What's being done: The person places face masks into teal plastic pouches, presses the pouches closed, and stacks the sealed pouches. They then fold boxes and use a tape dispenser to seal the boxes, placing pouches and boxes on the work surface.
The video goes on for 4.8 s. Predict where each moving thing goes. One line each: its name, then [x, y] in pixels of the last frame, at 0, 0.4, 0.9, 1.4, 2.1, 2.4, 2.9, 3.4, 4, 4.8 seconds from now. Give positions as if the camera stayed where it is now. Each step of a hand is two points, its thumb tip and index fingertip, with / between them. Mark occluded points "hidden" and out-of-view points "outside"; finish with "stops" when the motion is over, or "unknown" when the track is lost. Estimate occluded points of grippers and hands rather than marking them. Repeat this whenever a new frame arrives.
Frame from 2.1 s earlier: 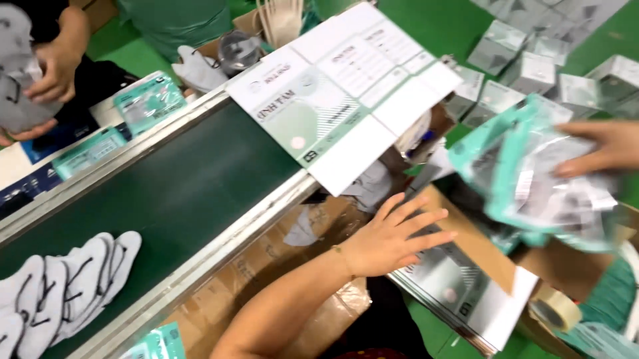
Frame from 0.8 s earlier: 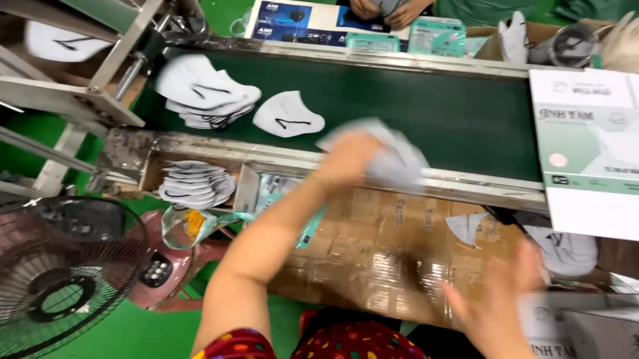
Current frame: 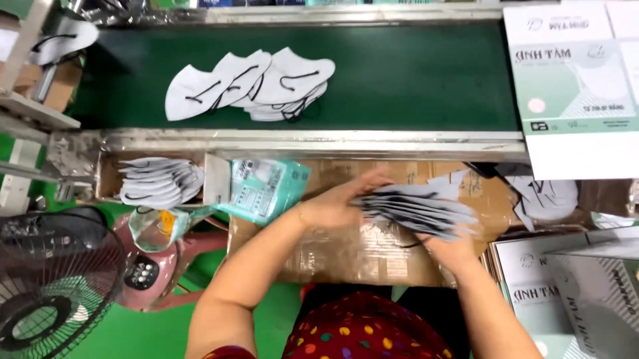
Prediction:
stack of grey face masks: [414, 209] [379, 228] [395, 227] [386, 213] [365, 232] [357, 245] [362, 255] [416, 212] hidden hidden
teal plastic pouch: hidden hidden [271, 189] [331, 207] [343, 256] [351, 242] [362, 253] [423, 209] [461, 198] [457, 194]
stack of grey face masks: [275, 85] [275, 85] [275, 85] [275, 85] [275, 85] [275, 85] [275, 85] [275, 85] [328, 89] [375, 219]
left hand: [377, 224]/[390, 197] [362, 234]/[363, 191] [286, 198]/[282, 189] [337, 220]/[333, 219] [340, 211]/[340, 210] [365, 222]/[366, 218] [367, 228]/[365, 224] [271, 139]/[268, 125] [326, 123]/[329, 87] [352, 239]/[349, 193]
right hand: [409, 228]/[426, 197] [383, 234]/[405, 194] [388, 242]/[388, 221] [367, 224]/[369, 211] [370, 254]/[363, 241] [368, 258]/[367, 253] [373, 232]/[374, 231] [447, 210]/[447, 212] [437, 221]/[456, 196] [378, 248]/[399, 204]

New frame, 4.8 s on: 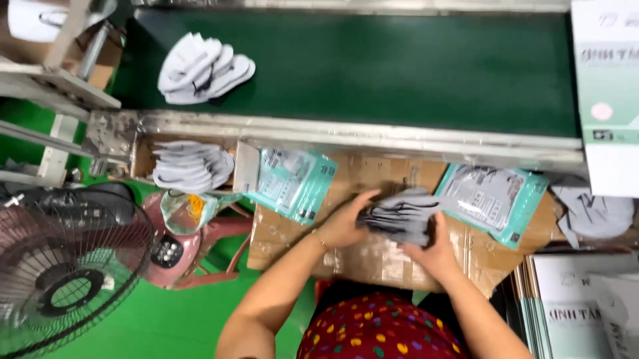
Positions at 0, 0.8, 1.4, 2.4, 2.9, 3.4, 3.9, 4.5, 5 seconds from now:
stack of grey face masks: [401, 216] [394, 231] [421, 204] [381, 247] [386, 245] [399, 244] hidden hidden hidden
teal plastic pouch: [295, 182] [290, 177] [326, 195] [378, 251] [416, 251] [455, 255] [439, 260] [412, 174] [395, 219]
left hand: [374, 234]/[375, 187] [309, 191]/[307, 178] [352, 202]/[349, 202] [394, 216]/[392, 215] [398, 224]/[396, 216] [406, 222]/[404, 215] [407, 202]/[410, 197] [398, 156]/[399, 138] [448, 240]/[461, 227]
right hand: [400, 245]/[427, 202] [396, 239]/[394, 215] [399, 223]/[401, 214] [390, 252]/[388, 244] [402, 245]/[413, 221] [414, 229]/[416, 226] [421, 216]/[422, 216] outside outside

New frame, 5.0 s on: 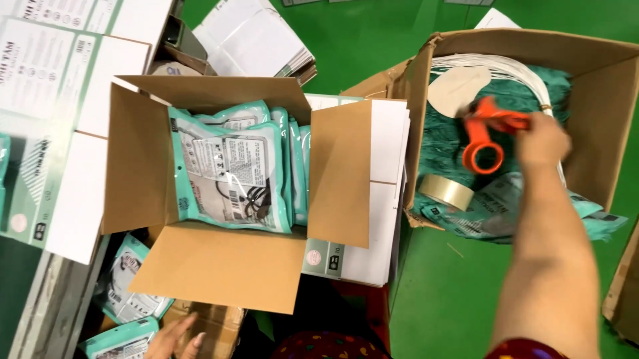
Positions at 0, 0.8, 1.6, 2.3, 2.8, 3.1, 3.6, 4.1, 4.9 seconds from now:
orange tape dispenser: [487, 132] [307, 316] outside outside outside outside outside outside outside
roll of clear tape: [445, 192] [452, 186] [215, 333] outside outside outside outside outside outside
left hand: [204, 333]/[194, 315] [315, 338]/[312, 291] outside outside outside outside outside outside outside
right hand: [525, 130]/[524, 124] [462, 204]/[470, 174] [252, 342]/[230, 309] outside outside outside outside/[262, 344] outside outside

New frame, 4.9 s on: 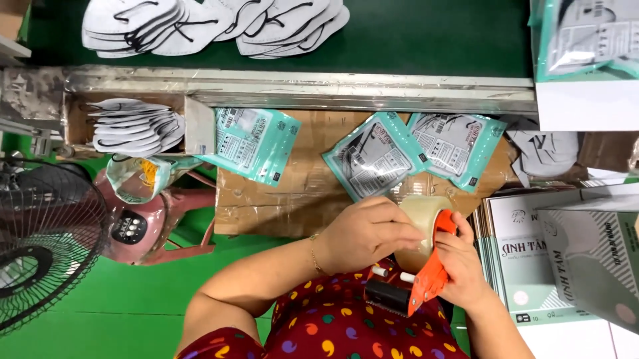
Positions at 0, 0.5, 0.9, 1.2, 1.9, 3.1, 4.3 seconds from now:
orange tape dispenser: [423, 271] [421, 270] [420, 272] [421, 270] [451, 254] [569, 354] outside
roll of clear tape: [423, 229] [422, 229] [423, 228] [425, 224] [463, 218] [591, 318] outside
white and green cardboard box: [594, 261] [594, 261] [594, 261] [594, 261] [594, 261] [594, 261] outside
left hand: [410, 247]/[420, 240] [410, 245]/[419, 231] [404, 249]/[404, 242] [400, 255]/[402, 247] [395, 277]/[400, 275] [453, 209]/[463, 149] outside
right hand: [415, 269]/[430, 253] [412, 270]/[426, 251] [413, 267]/[424, 251] [416, 260]/[424, 245] [436, 235]/[449, 223] outside/[577, 342] outside

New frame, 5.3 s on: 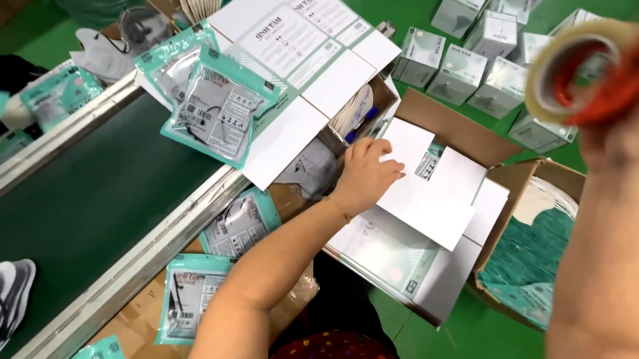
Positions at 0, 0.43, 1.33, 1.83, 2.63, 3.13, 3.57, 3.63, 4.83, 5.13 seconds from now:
orange tape dispenser: [604, 85] [490, 131] [481, 185] [481, 173] [463, 188] [454, 187] [552, 224] [545, 235] [457, 255] [544, 231]
roll of clear tape: [574, 70] [472, 166] [494, 217] [508, 211] [482, 218] [476, 215] [573, 256] [566, 266] [480, 280] hidden
white and green cardboard box: [429, 189] [425, 191] [408, 205] [408, 205] [408, 205] [414, 210] [424, 197] [427, 197] [517, 177] [517, 177]
white and green cardboard box: [399, 259] [399, 259] [399, 259] [399, 259] [399, 259] [399, 259] [399, 259] [399, 259] [414, 223] [464, 220]
triangular grey fabric scrap: hidden hidden hidden hidden [397, 254] [386, 208] [391, 190] [392, 191] hidden hidden
left hand: [400, 179]/[401, 168] [399, 179]/[390, 148] [357, 143]/[359, 152] [305, 192]/[299, 174] [404, 249]/[401, 243] [409, 252]/[395, 214] [395, 226]/[377, 147] [395, 227]/[382, 151] [350, 221]/[334, 198] [420, 265]/[422, 240]
right hand: [638, 80]/[594, 63] [519, 132]/[491, 133] [499, 176]/[487, 179] [495, 174]/[478, 182] [477, 172]/[475, 180] [466, 171]/[473, 184] [546, 211]/[543, 219] [544, 220]/[542, 230] [435, 279]/[463, 251] [521, 254]/[525, 231]

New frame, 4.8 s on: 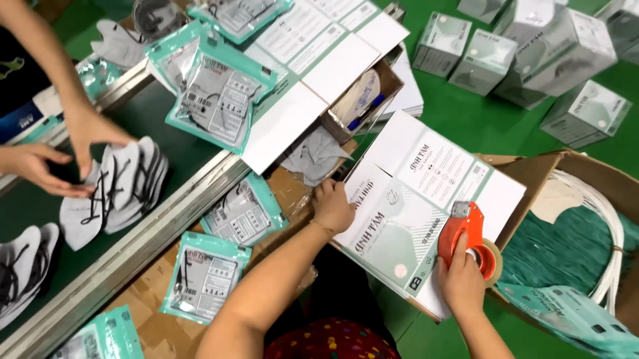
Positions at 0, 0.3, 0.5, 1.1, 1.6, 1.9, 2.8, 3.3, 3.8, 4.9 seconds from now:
orange tape dispenser: [463, 237] [554, 212] outside [565, 158] outside [588, 139] [521, 182] [525, 201] hidden [519, 264]
roll of clear tape: [486, 262] hidden hidden hidden [615, 111] [550, 170] [534, 214] [549, 234] hidden hidden
white and green cardboard box: [419, 204] [468, 196] [507, 243] [465, 178] [460, 189] [457, 201] [447, 219] [454, 210] [467, 202] [428, 182]
left hand: [355, 203]/[339, 180] [420, 235]/[424, 212] outside/[506, 334] [417, 178]/[406, 165] [397, 202]/[370, 137] [402, 205]/[393, 151] [437, 158]/[438, 168] [380, 171]/[363, 152] [425, 236]/[437, 157] [344, 153]/[354, 151]
right hand: [440, 261]/[469, 233] [528, 233]/[533, 210] [596, 176]/[588, 156] [547, 184]/[545, 179] outside outside/[589, 109] [597, 167]/[552, 155] [569, 170]/[537, 169] unknown

